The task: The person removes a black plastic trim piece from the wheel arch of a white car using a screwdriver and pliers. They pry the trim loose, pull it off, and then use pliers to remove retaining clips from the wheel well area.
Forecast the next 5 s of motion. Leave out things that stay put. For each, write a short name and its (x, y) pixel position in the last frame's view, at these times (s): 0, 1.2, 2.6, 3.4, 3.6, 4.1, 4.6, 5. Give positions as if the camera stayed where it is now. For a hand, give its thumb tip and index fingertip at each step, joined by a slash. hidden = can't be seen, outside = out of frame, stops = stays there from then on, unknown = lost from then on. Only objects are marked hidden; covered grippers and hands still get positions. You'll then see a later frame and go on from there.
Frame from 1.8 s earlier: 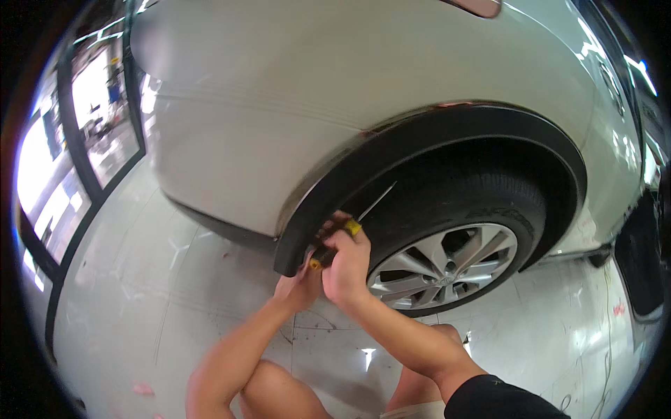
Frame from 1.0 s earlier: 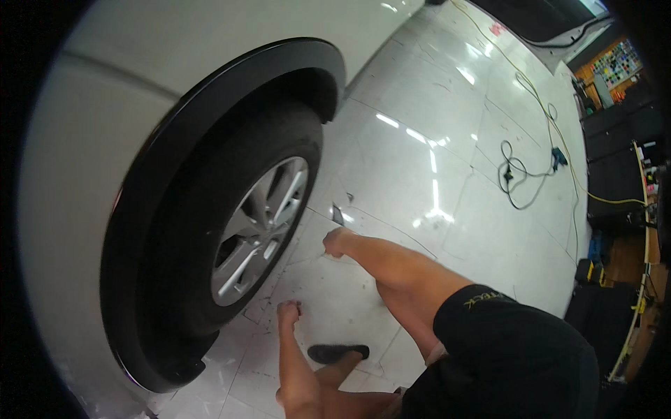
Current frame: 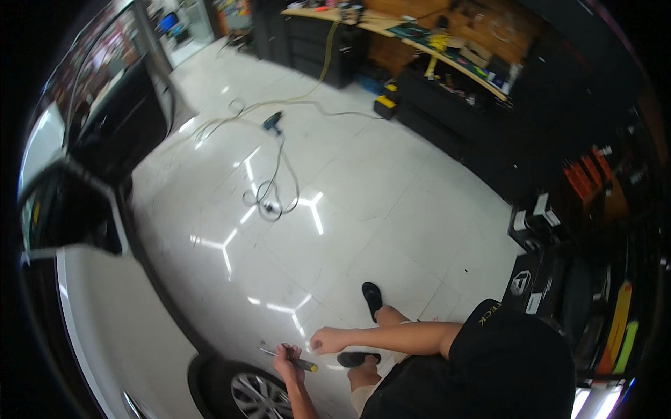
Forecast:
yellow and black screwdriver: (297, 362) (344, 83) (393, 30) stops
left hand: (277, 345)/(285, 345) (349, 74)/(350, 80) (400, 30)/(399, 32) stops
right hand: (316, 352)/(315, 349) (397, 84)/(390, 89) (408, 25)/(409, 27) (415, 5)/(412, 2) (412, 6)/(409, 3) (412, 6)/(408, 3) (411, 7)/(407, 4) (414, 26)/(415, 25)

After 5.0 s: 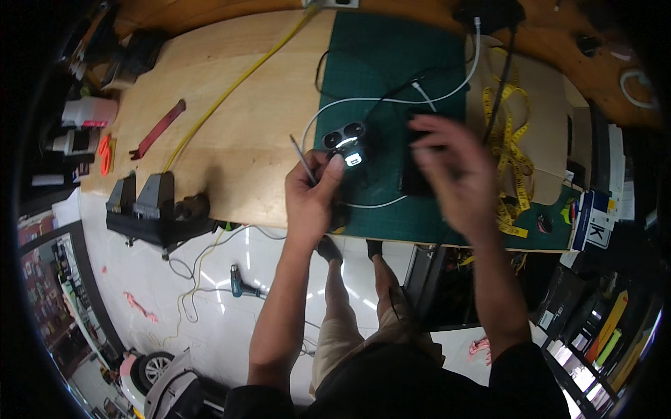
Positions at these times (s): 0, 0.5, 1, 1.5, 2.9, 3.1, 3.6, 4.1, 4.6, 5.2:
yellow and black screwdriver: (309, 173) (295, 205) hidden hidden (311, 146) (321, 157) (279, 182) (348, 358) (358, 410) (347, 405)
small black device with lit screen: (347, 148) (386, 134) (412, 148) (396, 147) (372, 163) (369, 159) (357, 138) (292, 225) hidden hidden
left hand: (339, 158)/(337, 173) (286, 149)/(291, 138) (208, 187)/(210, 175) (209, 197)/(208, 185) (339, 176)/(340, 161) (333, 172)/(335, 150) (320, 178)/(321, 177) (326, 344)/(334, 334) (359, 418)/(360, 411) outside
right hand: (421, 154)/(421, 118) (391, 150)/(390, 123) (406, 160)/(405, 134) (399, 161)/(395, 135) (390, 174)/(392, 143) (387, 172)/(389, 139) (371, 137)/(375, 124) (326, 323)/(329, 316) (355, 413)/(351, 408) (344, 407)/(346, 405)

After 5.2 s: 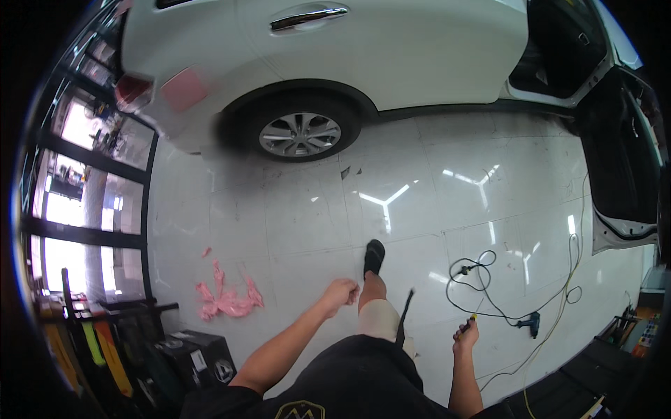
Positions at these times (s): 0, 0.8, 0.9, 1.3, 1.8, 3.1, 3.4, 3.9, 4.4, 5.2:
yellow and black screwdriver: (468, 324) (352, 168) (356, 166) (355, 147) (341, 130) (353, 119) (354, 118) (347, 119) (352, 121) (353, 122)
left hand: (355, 283)/(355, 293) (364, 205)/(364, 204) (369, 203)/(368, 203) (374, 209)/(379, 205) (377, 148)/(384, 149) (372, 121)/(380, 120) (369, 117)/(377, 115) (343, 125)/(342, 119) (344, 118)/(349, 127) (348, 124)/(348, 130)
right hand: (471, 321)/(467, 322) (356, 170)/(354, 170) (359, 167)/(355, 167) (357, 144)/(355, 143) (346, 127)/(345, 125) (351, 116)/(369, 113) (354, 114)/(361, 112) (354, 114)/(353, 113) (355, 110)/(355, 114) (361, 107)/(357, 111)

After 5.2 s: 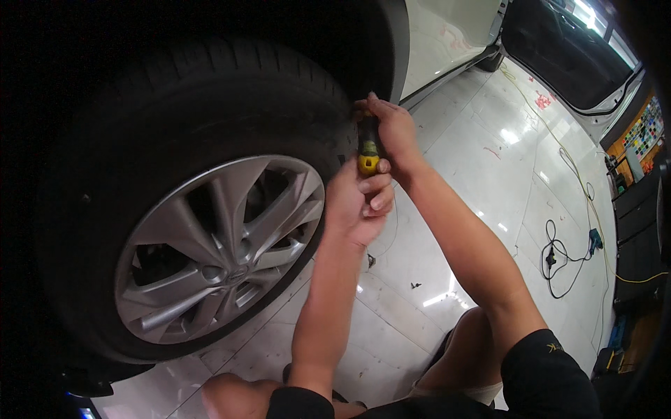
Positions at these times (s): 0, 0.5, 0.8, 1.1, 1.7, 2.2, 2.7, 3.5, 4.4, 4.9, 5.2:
yellow and black screwdriver: (368, 141) (355, 135) (359, 144) (357, 141) (382, 145) (447, 194) (463, 193) (439, 239) (432, 276) stops
black curved wheel arch trim: (395, 42) (395, 42) (395, 42) (395, 42) (395, 42) (395, 42) (395, 42) (395, 42) (395, 42) (395, 42) outside
left hand: (354, 151)/(376, 165) (346, 158)/(344, 161) (331, 157)/(354, 162) (330, 159)/(345, 170) (374, 135)/(354, 129) (366, 96)/(352, 88) (343, 89)/(351, 94) (380, 86)/(374, 89) (390, 274)/(380, 275) (177, 227)/(198, 199) unknown
right hand: (370, 92)/(356, 110) (362, 95)/(352, 102) (362, 95)/(356, 99) (353, 92)/(352, 99) (352, 97)/(345, 99) (398, 175)/(407, 180) (429, 170)/(437, 173) (414, 232)/(423, 232) (417, 242)/(422, 237) (356, 60)/(305, 76) outside

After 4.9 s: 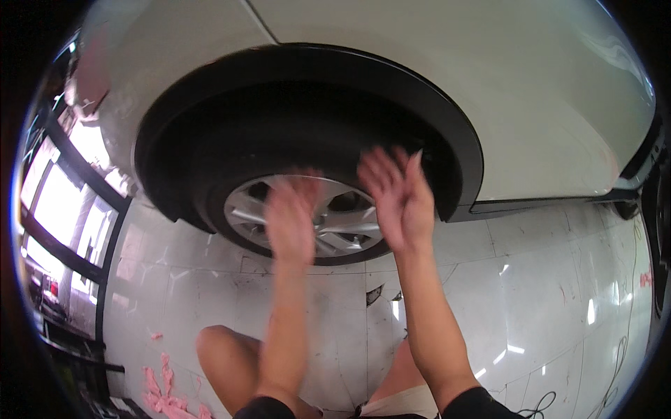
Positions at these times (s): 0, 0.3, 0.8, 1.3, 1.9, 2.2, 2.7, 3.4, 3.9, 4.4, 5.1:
black curved wheel arch trim: (315, 63) (296, 65) (254, 76) (289, 67) (263, 117) (275, 119) (308, 217) (294, 370) (292, 372) (301, 363) (304, 342)
left hand: (285, 189)/(305, 182) (211, 49)/(236, 58) (161, 82)/(179, 89) (150, 102)/(161, 97) (138, 162)/(152, 150) (149, 159)/(162, 150) (158, 212)/(176, 204) (151, 287)/(170, 266) (160, 296)/(179, 281) (187, 323)/(201, 314) (249, 336)/(254, 343)
right hand: (420, 162)/(396, 152) (434, 76)/(406, 67) (432, 76)/(409, 67) (430, 70)/(404, 68) (446, 106)/(420, 98) (483, 141)/(466, 124) (471, 216)/(452, 207) (452, 314)/(430, 281) (455, 303)/(429, 267) (447, 287)/(427, 270) (378, 297)/(377, 296)

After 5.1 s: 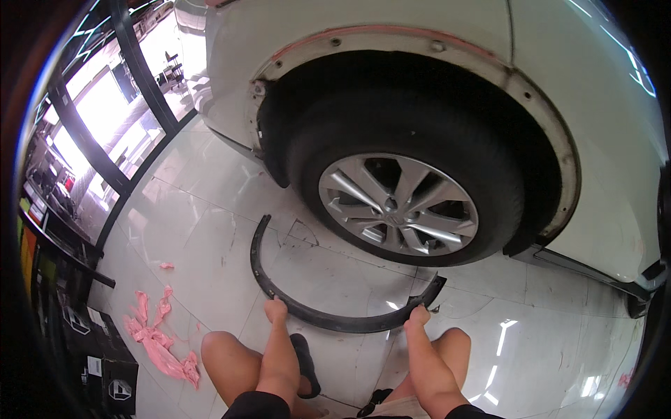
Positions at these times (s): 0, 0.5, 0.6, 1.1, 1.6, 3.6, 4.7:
black curved wheel arch trim: (330, 322) (261, 274) stops
thin pink film strip: (388, 29) (388, 29) (388, 29) (416, 42) (421, 40) (429, 46) (492, 96)
left hand: (276, 297)/(277, 305) (309, 141)/(296, 142) (293, 79)/(278, 81) (284, 63)/(283, 60) (282, 55)/(277, 57) (244, 14)/(248, 23) (242, 17)/(244, 26)
right hand: (416, 303)/(415, 301) (421, 305)/(420, 308) (428, 294)/(428, 299) (406, 260)/(410, 256) (396, 271)/(403, 266) (313, 58)/(316, 68) (496, 137)/(510, 156)

